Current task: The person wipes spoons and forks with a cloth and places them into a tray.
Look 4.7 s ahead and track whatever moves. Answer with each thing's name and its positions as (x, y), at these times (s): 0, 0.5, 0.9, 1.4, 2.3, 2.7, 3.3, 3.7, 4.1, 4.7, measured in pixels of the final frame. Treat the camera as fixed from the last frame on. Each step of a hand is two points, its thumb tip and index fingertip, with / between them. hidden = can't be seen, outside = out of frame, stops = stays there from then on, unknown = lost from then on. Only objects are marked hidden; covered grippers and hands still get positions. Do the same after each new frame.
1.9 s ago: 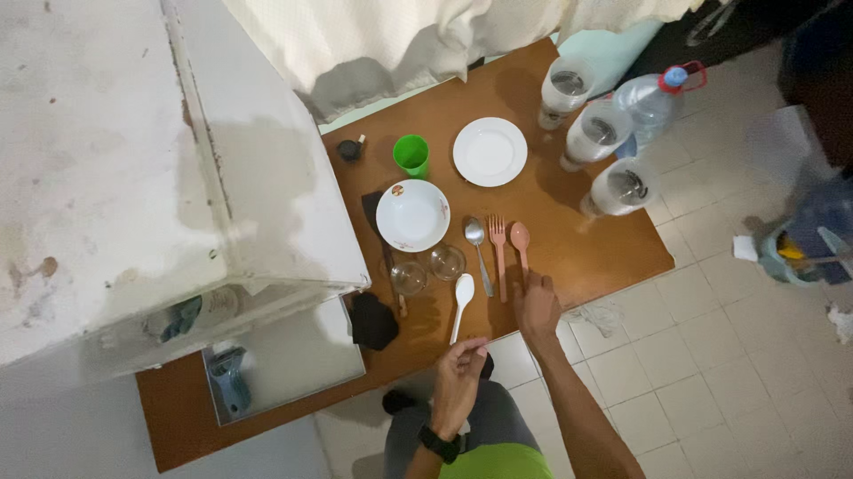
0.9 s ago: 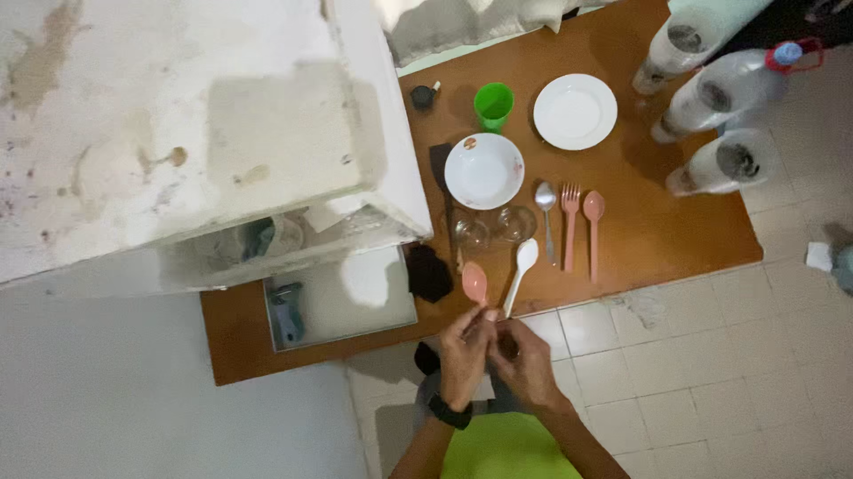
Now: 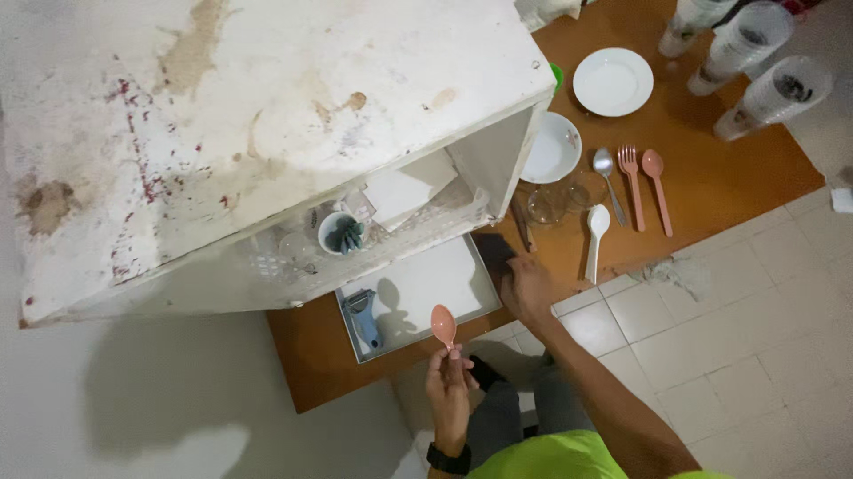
pink plastic spoon: (449, 345) (502, 330) (545, 335) (546, 340) (548, 353) (544, 321) (556, 337) (556, 323) (573, 297) (518, 318)
black cloth: (496, 257) (535, 338) (600, 245) (564, 340) (567, 336) (546, 307) (550, 322) (549, 308) (537, 318) (546, 348)
left hand: (452, 352)/(461, 345) (510, 338)/(511, 315) (548, 349)/(538, 356) (533, 360)/(535, 358) (548, 353)/(538, 345) (542, 337)/(536, 327) (554, 345)/(540, 338) (551, 340)/(542, 336) (554, 345)/(556, 327) (535, 335)/(534, 313)
right hand: (509, 280)/(509, 263) (537, 330)/(532, 322) (587, 279)/(591, 268) (584, 337)/(572, 316) (576, 339)/(565, 328) (568, 298)/(556, 306) (560, 326)/(552, 323) (564, 309)/(553, 312) (572, 306)/(559, 319) (568, 347)/(556, 326)

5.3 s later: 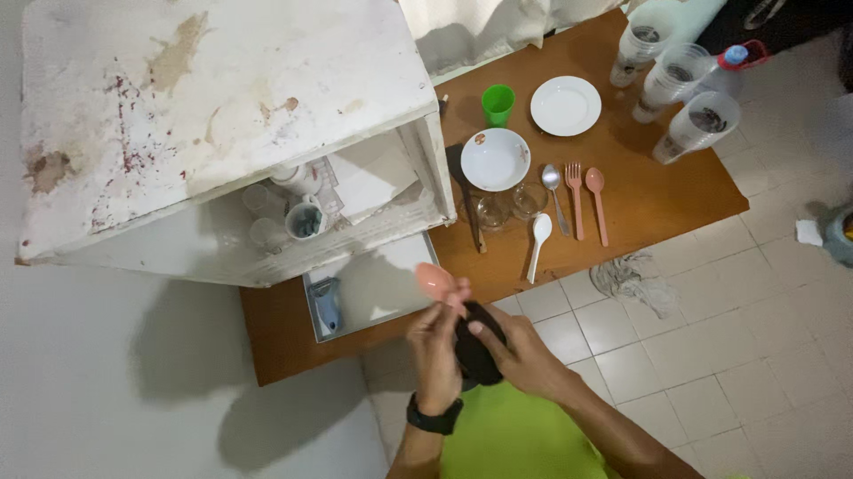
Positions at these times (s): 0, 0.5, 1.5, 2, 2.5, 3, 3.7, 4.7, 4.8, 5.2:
pink plastic spoon: (448, 295) (463, 304) (470, 311) (465, 313) (460, 315) (467, 276) (419, 307) (412, 282) (414, 279) (418, 268)
black cloth: (477, 343) (509, 282) (490, 274) (476, 317) (483, 310) (466, 306) (448, 345) (479, 270) stops
left hand: (451, 300)/(461, 286) (465, 313)/(476, 316) (467, 326)/(472, 330) (471, 328)/(464, 326) (458, 323)/(463, 318) (464, 320)/(472, 319) (416, 300)/(431, 299) (412, 280)/(422, 285) (407, 284)/(403, 279) (418, 303)/(410, 282)
right hand: (469, 331)/(465, 321) (519, 278)/(507, 274) (492, 308)/(476, 276) (488, 326)/(478, 312) (477, 307)/(476, 300) (476, 289)/(471, 308) (440, 338)/(438, 324) (422, 297)/(424, 296) (430, 295)/(433, 294) (422, 302)/(431, 273)

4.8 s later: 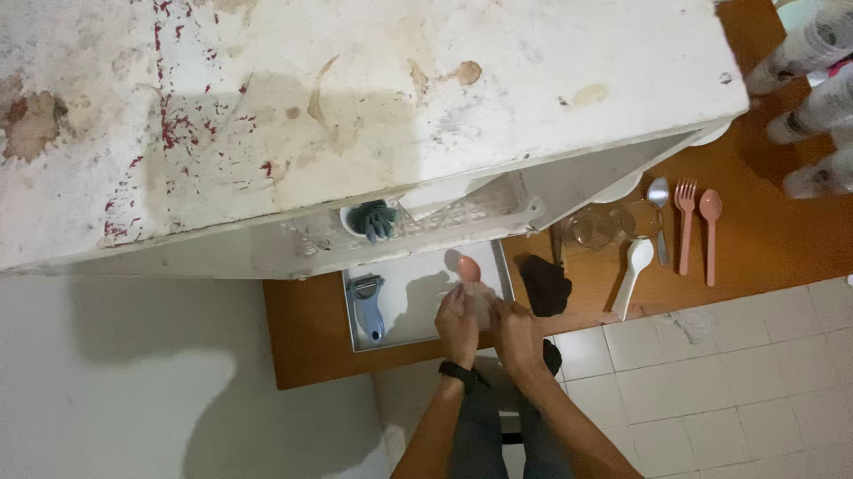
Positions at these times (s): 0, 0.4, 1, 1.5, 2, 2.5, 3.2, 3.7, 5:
pink plastic spoon: (476, 286) (479, 272) (481, 273) (491, 272) stops
pink plastic spoon: (710, 233) (710, 233) (710, 233) (710, 233) (725, 223) (717, 245) (484, 344) (501, 340) (595, 357)
black cloth: (544, 285) (544, 285) (544, 285) (544, 285) (544, 285) (544, 285) (549, 270) (549, 318) (703, 332)
left hand: (468, 293)/(461, 284) (476, 314)/(468, 287) (477, 324)/(465, 289) (529, 315)/(522, 293) (680, 316)/(673, 303) (689, 295)/(674, 285) (488, 346)/(490, 338) (515, 351)/(515, 339) (599, 367)/(599, 366)
right hand: (496, 310)/(498, 309) (479, 312)/(494, 280) (497, 296)/(505, 291) (637, 302)/(638, 300) (723, 243)/(730, 239) (719, 281)/(714, 282) (552, 303)/(543, 276) (560, 335)/(576, 312) (750, 362)/(739, 359)

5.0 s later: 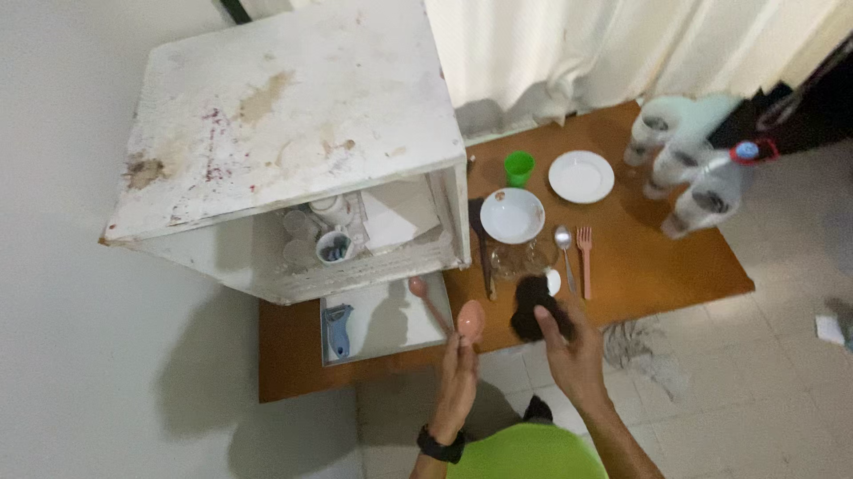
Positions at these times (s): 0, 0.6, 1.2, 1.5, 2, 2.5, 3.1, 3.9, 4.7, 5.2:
pink plastic spoon: (469, 335) (469, 357) (466, 352) (464, 349) (462, 344) (477, 313) (492, 279) (460, 308) (460, 349) (465, 330)
black cloth: (537, 310) (494, 342) (479, 369) (474, 371) (479, 343) (483, 329) (479, 313) (480, 351) (490, 324) (468, 350)
left hand: (466, 338)/(476, 345) (470, 364)/(463, 360) (456, 378)/(462, 375) (453, 379)/(453, 379) (449, 359)/(458, 343) (459, 344)/(460, 334) (486, 359)/(492, 363) (460, 314)/(474, 313) (469, 350)/(475, 347) (450, 360)/(456, 362)
right hand: (541, 314)/(542, 317) (503, 351)/(494, 333) (504, 371)/(478, 355) (495, 374)/(482, 359) (479, 348)/(478, 345) (484, 334)/(478, 330) (492, 314)/(478, 328) (476, 343)/(473, 353) (487, 335)/(486, 322) (480, 355)/(476, 342)

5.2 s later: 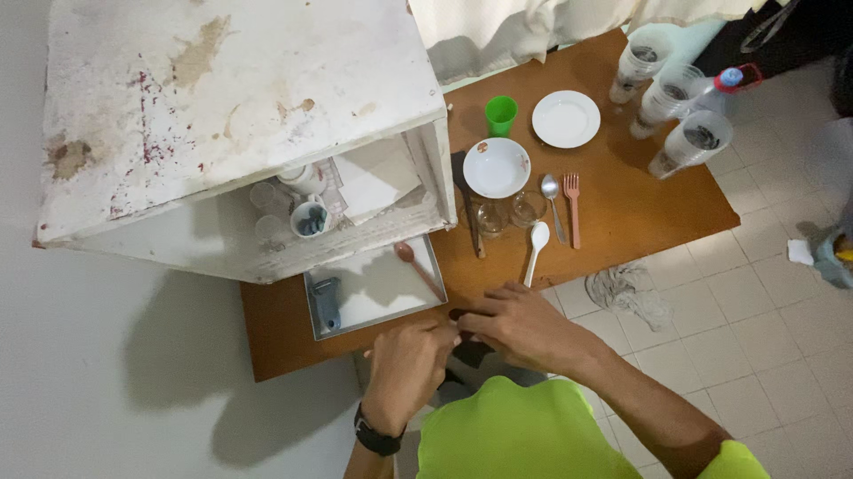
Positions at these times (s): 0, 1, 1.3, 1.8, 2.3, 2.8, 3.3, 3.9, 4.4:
pink plastic spoon: (462, 307) (468, 269) (448, 293) (463, 281) (476, 271) (488, 261) (435, 314) (418, 309) (415, 290)
black cloth: (467, 327) (469, 316) (472, 337) (491, 289) (480, 300) (482, 296) (457, 356) (463, 256) (476, 268)
left hand: (450, 342)/(455, 342) (473, 331)/(475, 334) (447, 305)/(460, 298) (482, 326)/(488, 338) (459, 319)/(456, 313) (479, 344)/(488, 339) (437, 317)/(447, 310) (410, 298)/(419, 302) (419, 290)/(426, 296)
right hand: (480, 334)/(475, 320) (471, 310)/(466, 298) (465, 333)/(458, 321) (507, 285)/(500, 258) (479, 304)/(470, 295) (475, 297)/(467, 302) (452, 353)/(444, 333) (464, 272)/(465, 249) (428, 309)/(428, 299)

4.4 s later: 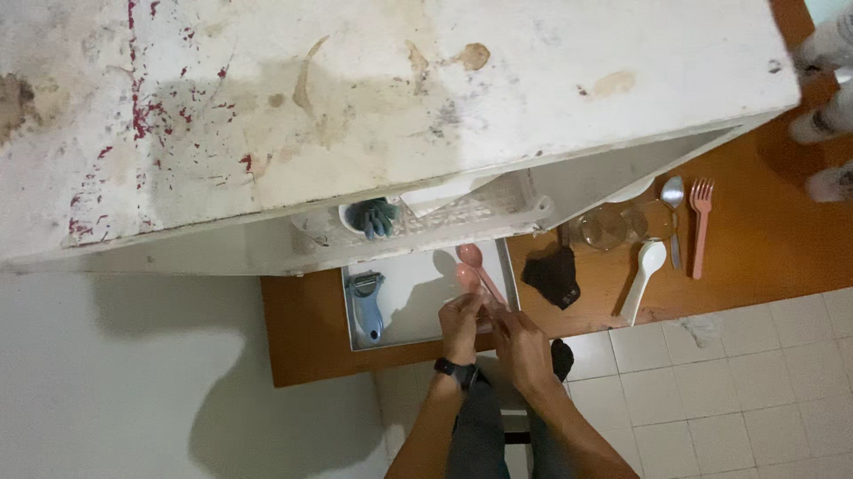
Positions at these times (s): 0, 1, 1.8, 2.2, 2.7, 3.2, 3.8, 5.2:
pink plastic spoon: (478, 294) (484, 271) stops
pink plastic fork: (701, 226) (701, 226) (719, 219) (715, 222) (743, 218) (544, 324) (474, 341) hidden
black cloth: (552, 275) (552, 275) (552, 275) (552, 275) (552, 275) (552, 275) (553, 266) (636, 372)
left hand: (481, 293)/(487, 300) (487, 293)/(478, 275) (677, 318)/(672, 318) (684, 310)/(680, 304) (671, 304)/(660, 304) (538, 316)/(536, 308) (479, 345)/(487, 338) (581, 393)/(594, 395)
right hand: (496, 323)/(497, 310) (512, 306)/(512, 285) (705, 245)/(715, 237) (708, 243)/(712, 240) (726, 245)/(733, 244) (583, 321)/(587, 298) (560, 297)/(555, 274) (672, 436)/(634, 362)

